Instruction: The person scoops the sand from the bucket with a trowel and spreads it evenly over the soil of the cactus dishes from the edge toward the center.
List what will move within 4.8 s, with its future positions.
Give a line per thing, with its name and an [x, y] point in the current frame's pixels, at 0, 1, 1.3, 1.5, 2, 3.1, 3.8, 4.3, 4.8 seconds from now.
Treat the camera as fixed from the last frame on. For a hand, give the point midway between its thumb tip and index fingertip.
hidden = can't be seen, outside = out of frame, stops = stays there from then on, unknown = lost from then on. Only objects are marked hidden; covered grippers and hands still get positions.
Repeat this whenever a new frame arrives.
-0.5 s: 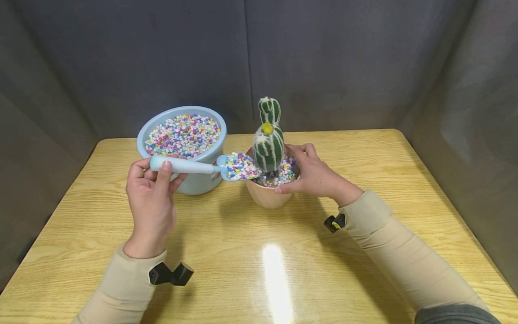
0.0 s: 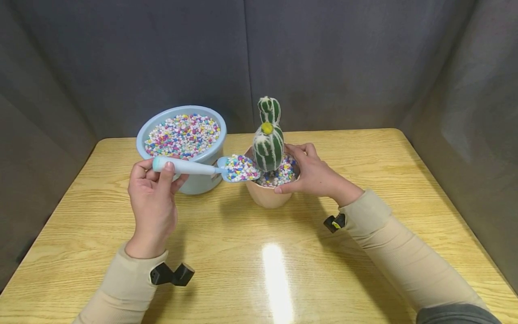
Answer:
right hand: [279, 166] [279, 166] [278, 166] [277, 166] [279, 166] [286, 163] [284, 164] [284, 157] [283, 159]

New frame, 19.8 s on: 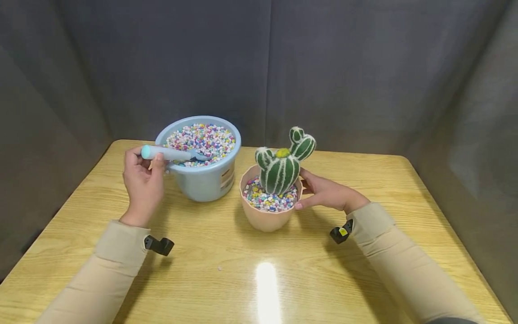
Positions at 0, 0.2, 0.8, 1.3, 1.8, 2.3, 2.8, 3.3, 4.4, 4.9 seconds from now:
light blue trowel: [182, 156] [186, 158] [182, 158] [175, 155] [170, 153] [169, 157] [177, 166] [188, 174] [212, 189] [217, 193]
left hand: [166, 153] [174, 160] [160, 156] [147, 148] [142, 147] [140, 152] [140, 159] [152, 166] [175, 175] [182, 176]

